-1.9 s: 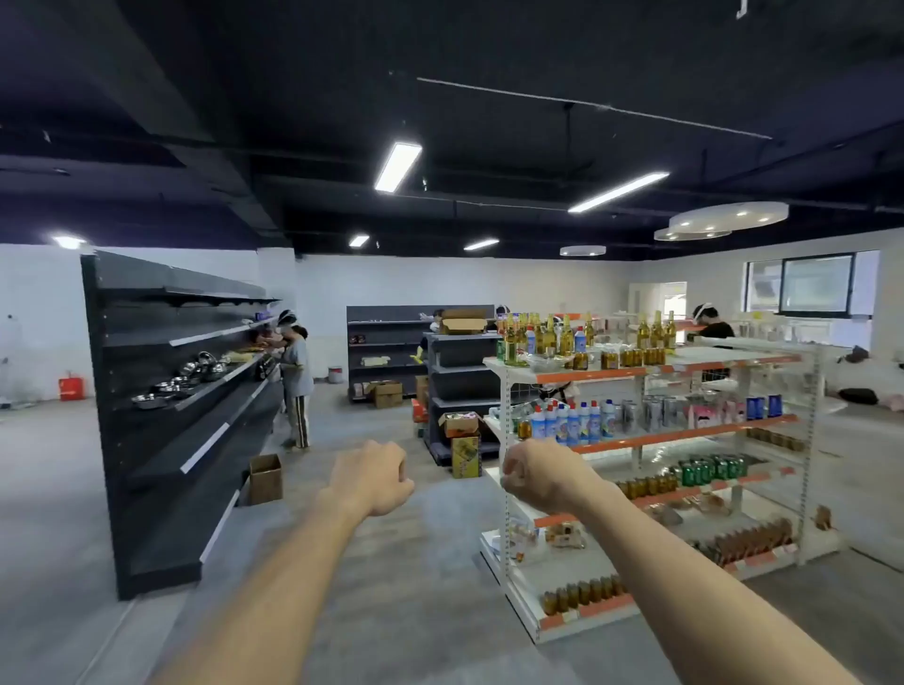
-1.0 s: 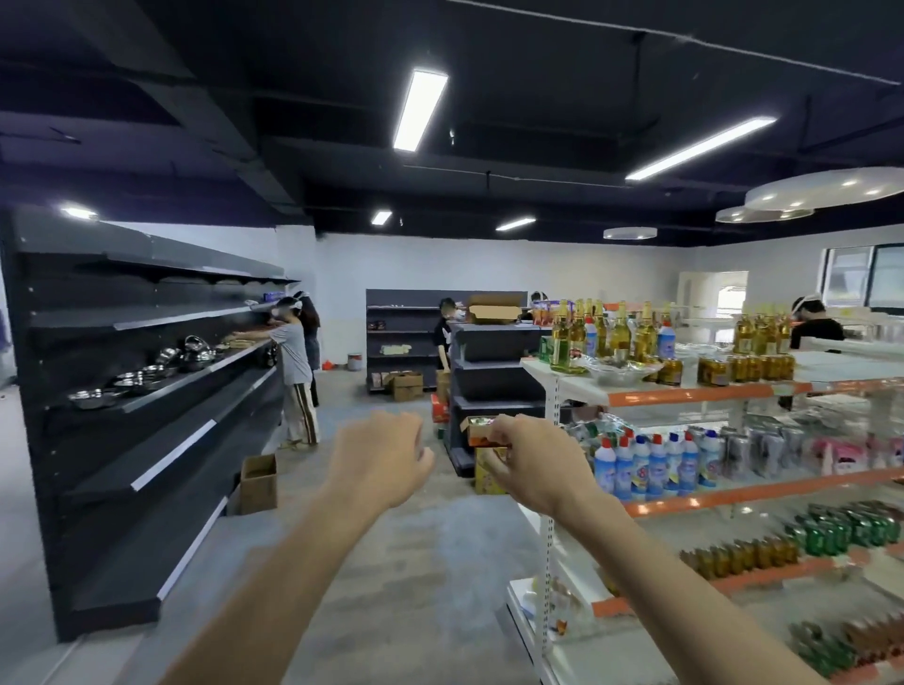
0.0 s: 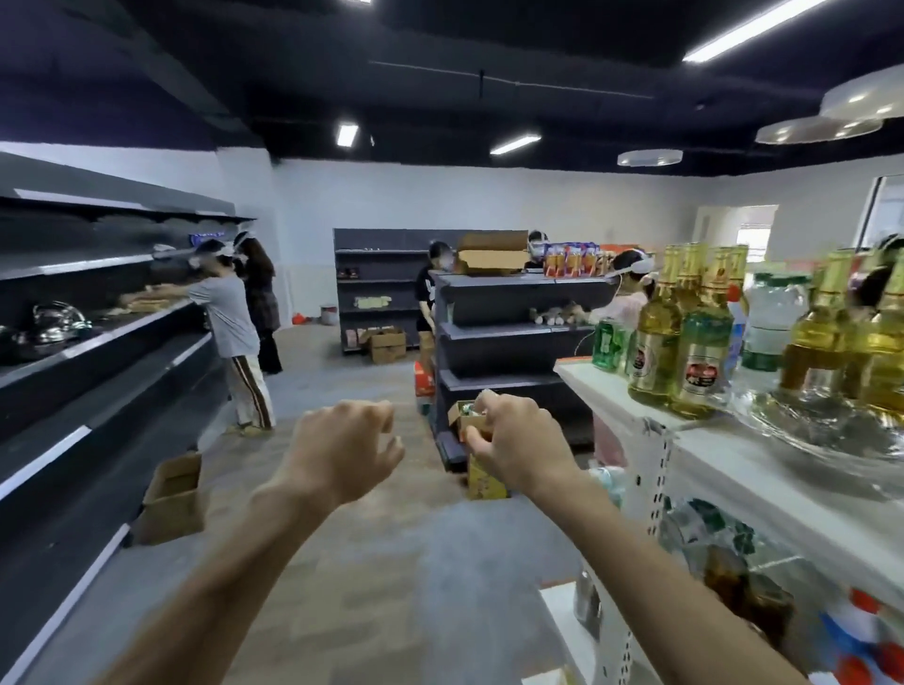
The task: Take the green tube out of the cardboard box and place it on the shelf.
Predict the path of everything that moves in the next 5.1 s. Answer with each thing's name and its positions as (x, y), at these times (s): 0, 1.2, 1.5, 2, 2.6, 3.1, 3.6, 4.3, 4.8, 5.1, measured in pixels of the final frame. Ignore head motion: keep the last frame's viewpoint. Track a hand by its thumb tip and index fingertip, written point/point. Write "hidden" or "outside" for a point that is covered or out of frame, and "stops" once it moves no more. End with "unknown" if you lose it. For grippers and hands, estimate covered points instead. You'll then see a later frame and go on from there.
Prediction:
left hand: (407, 427)/(394, 426) (433, 325)/(429, 325) (441, 334)/(439, 333) (458, 348)/(458, 348) (465, 364)/(464, 364) (461, 394)/(463, 394) (460, 405)/(465, 405) stops
right hand: (468, 426)/(477, 416) (460, 334)/(463, 328) (464, 337)/(467, 333) (478, 346)/(481, 345) (482, 363)/(483, 363) (476, 393)/(479, 394) (475, 401)/(476, 403) (474, 403)/(476, 404) (476, 409)/(477, 408) (479, 414)/(479, 411)

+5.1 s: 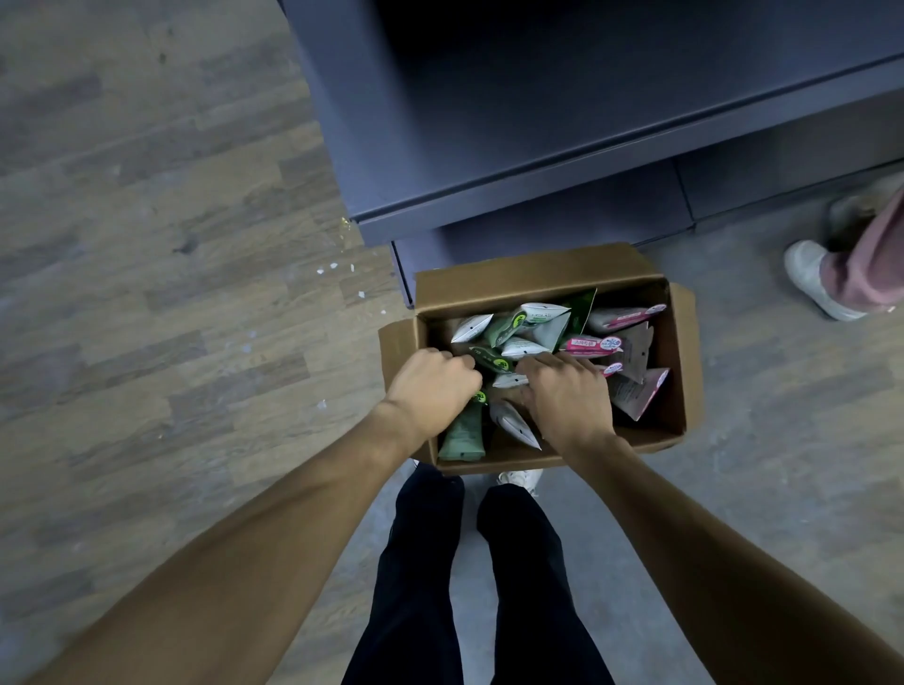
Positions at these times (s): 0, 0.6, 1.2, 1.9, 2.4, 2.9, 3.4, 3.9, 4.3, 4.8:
green tube with dark label: (477, 397) (451, 376) (449, 325) hidden hidden hidden hidden hidden hidden hidden
green tube with dark label: (490, 360) (490, 362) (579, 300) (857, 216) hidden hidden hidden hidden hidden hidden
left hand: (455, 377)/(465, 379) (446, 390)/(449, 365) (447, 329)/(435, 296) (666, 302)/(678, 225) unknown
right hand: (530, 411)/(532, 393) (497, 364)/(505, 367) (641, 272)/(638, 271) outside unknown

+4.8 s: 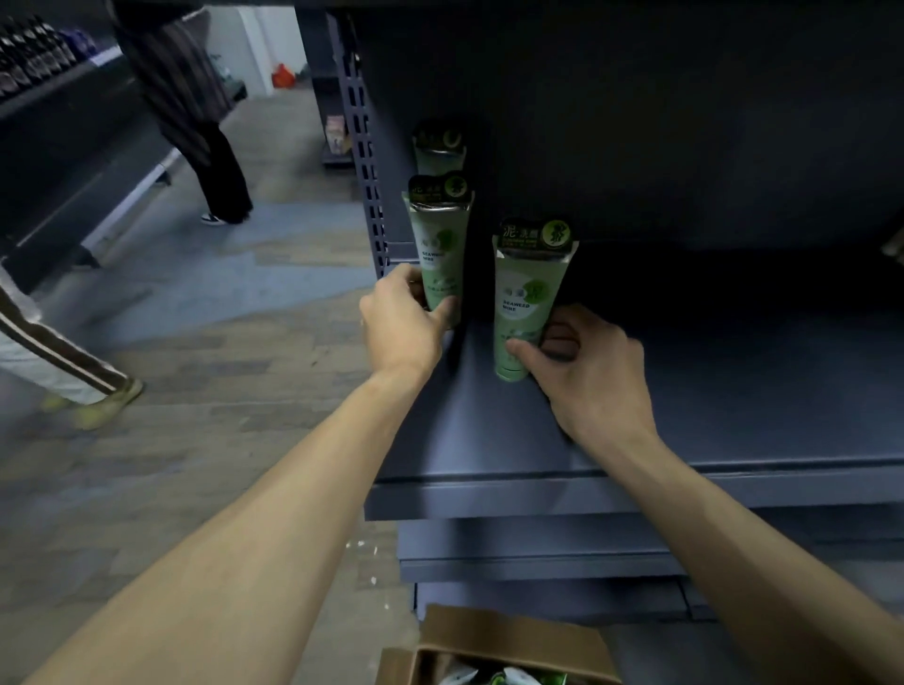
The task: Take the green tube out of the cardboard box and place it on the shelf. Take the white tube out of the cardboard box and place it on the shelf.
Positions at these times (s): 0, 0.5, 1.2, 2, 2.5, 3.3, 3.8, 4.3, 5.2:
green tube with dark label: (441, 246) (439, 226) (444, 214) (444, 215) (451, 212) (450, 164) stops
green tube with dark label: (527, 297) (526, 292) (522, 289) (523, 289) (521, 287) (463, 246) (456, 238) (450, 251) (450, 251)
left hand: (451, 298)/(439, 282) (450, 278)/(434, 264) (454, 263)/(436, 252) (455, 262)/(432, 253) (464, 262)/(441, 251) (398, 290)/(387, 252) (399, 295)/(389, 256) (417, 314)/(404, 275) outside
right hand: (513, 342)/(532, 325) (510, 337)/(530, 322) (509, 334)/(526, 320) (510, 334)/(524, 316) (508, 332)/(519, 311) (453, 285)/(472, 276) (448, 275)/(468, 266) (467, 314)/(498, 292) outside

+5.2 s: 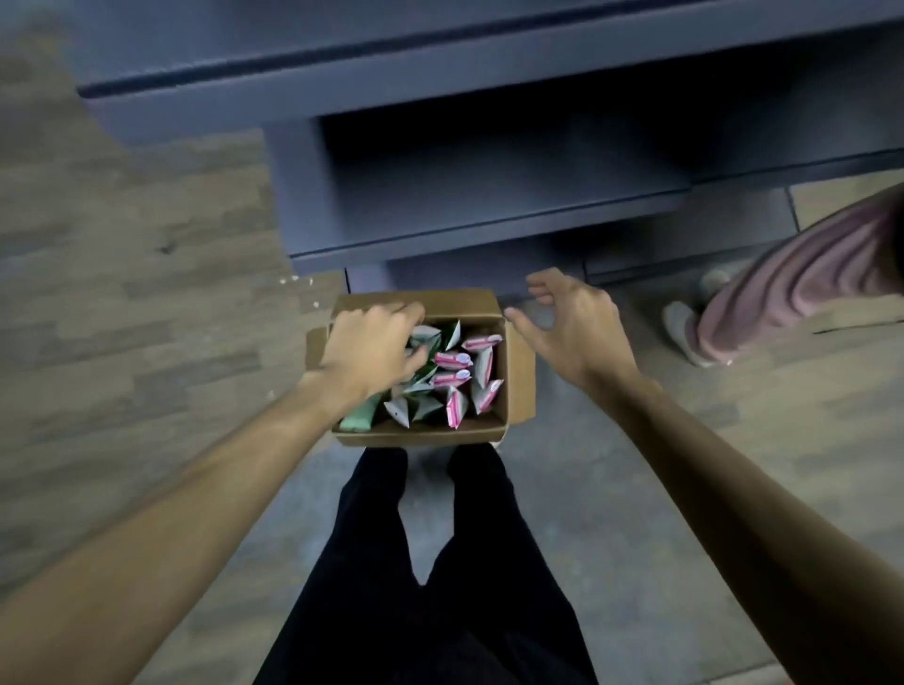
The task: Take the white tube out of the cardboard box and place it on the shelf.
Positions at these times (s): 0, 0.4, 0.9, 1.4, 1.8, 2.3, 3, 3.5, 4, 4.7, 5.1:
white tube with pink and blue label: (451, 379) (451, 379) (451, 379) (455, 372) (454, 368) (439, 367) (439, 285) (480, 102) hidden hidden hidden
white tube with pink and blue label: (483, 367) (483, 367) (483, 367) (482, 364) (481, 363) (475, 368) (515, 285) (614, 62) hidden outside outside
left hand: (428, 339)/(416, 318) (450, 374)/(440, 353) (444, 375)/(442, 369) (435, 371)/(436, 371) (442, 365)/(437, 368) (428, 367)/(419, 369) (421, 272)/(408, 277) (423, 121)/(390, 129) unknown
right hand: (507, 309)/(528, 280) (488, 356)/(500, 338) (500, 366)/(497, 357) (505, 367)/(490, 345) (495, 366)/(481, 356) (499, 388)/(495, 381) (534, 267)/(548, 259) outside unknown

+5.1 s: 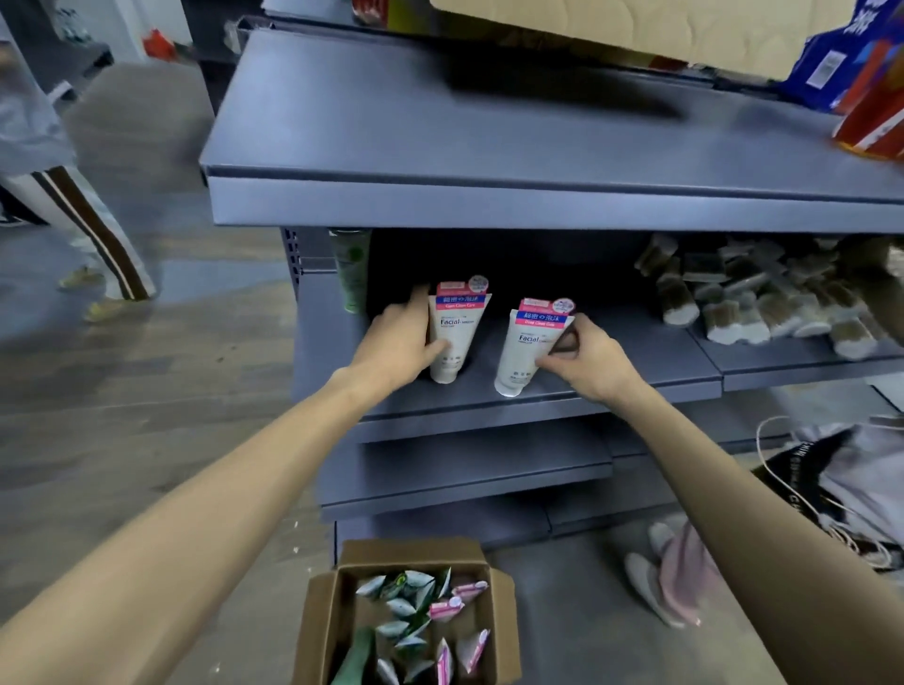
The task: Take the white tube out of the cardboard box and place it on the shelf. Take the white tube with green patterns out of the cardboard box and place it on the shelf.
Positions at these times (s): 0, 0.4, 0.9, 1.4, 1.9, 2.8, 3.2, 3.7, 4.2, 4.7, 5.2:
white tube with pink and blue label: (455, 331) (468, 326) (505, 276) (491, 236) (490, 224) (501, 217) (501, 217) (501, 217) (501, 217) (501, 217) hidden
white tube with pink and blue label: (528, 346) (531, 344) (529, 316) (514, 280) (508, 271) (501, 255) (492, 244) stops
left hand: (445, 342)/(429, 296) (456, 360)/(429, 354) (481, 304)/(456, 293) (464, 257)/(449, 261) (463, 250)/(445, 250) (453, 275)/(438, 267) (447, 311)/(431, 301) (451, 313)/(433, 302) (464, 327)/(446, 311) (495, 429)/(484, 419) (428, 573)/(416, 563)
right hand: (536, 358)/(547, 333) (515, 375)/(535, 350) (513, 346)/(528, 330) (499, 310)/(514, 298) (494, 301)/(507, 289) (486, 284)/(501, 268) (477, 271)/(492, 252) (482, 296)/(500, 283) (504, 302)/(515, 293) (535, 407)/(546, 387) (496, 536)/(509, 514)

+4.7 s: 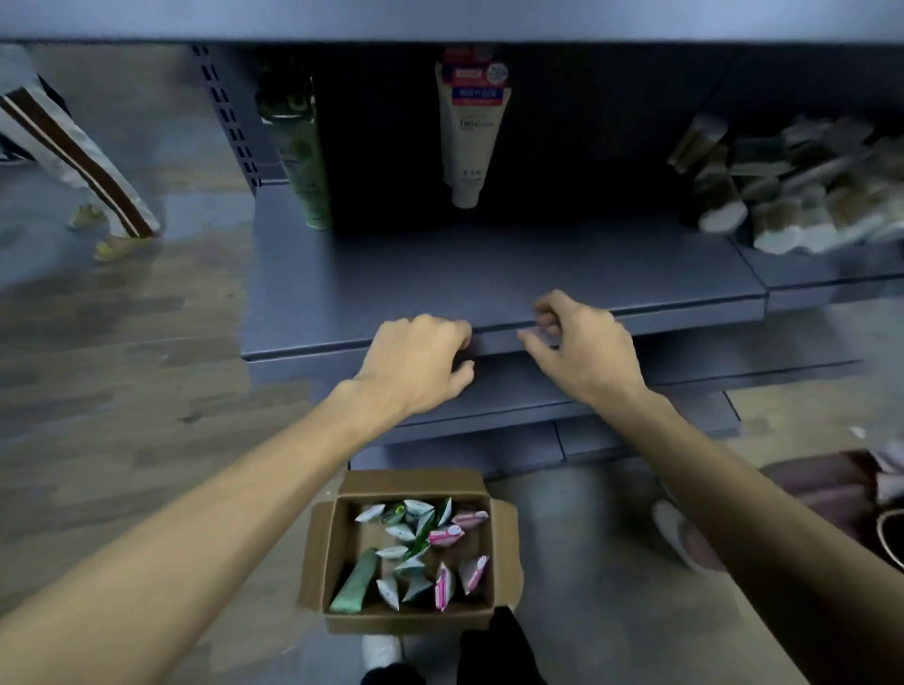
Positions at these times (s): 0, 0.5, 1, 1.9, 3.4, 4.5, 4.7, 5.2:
white tube with green pattern: (391, 552) (391, 552) (391, 552) (397, 550) (361, 504) (336, 270) (348, 267) (352, 270)
white tube with green pattern: (401, 532) (401, 532) (401, 532) (401, 532) (414, 485) (422, 263) stops
left hand: (472, 356)/(461, 345) (404, 508)/(393, 498) (372, 553)/(368, 536) (386, 560)/(385, 537) (355, 492)/(351, 480) (326, 255)/(291, 257) (338, 255)/(332, 246) (371, 317)/(341, 322)
right hand: (522, 329)/(537, 306) (477, 472)/(495, 449) (464, 540)/(474, 523) (417, 538)/(420, 527) (419, 480)/(423, 467) (437, 245)/(438, 216) (435, 238)/(438, 208) (416, 302)/(442, 275)

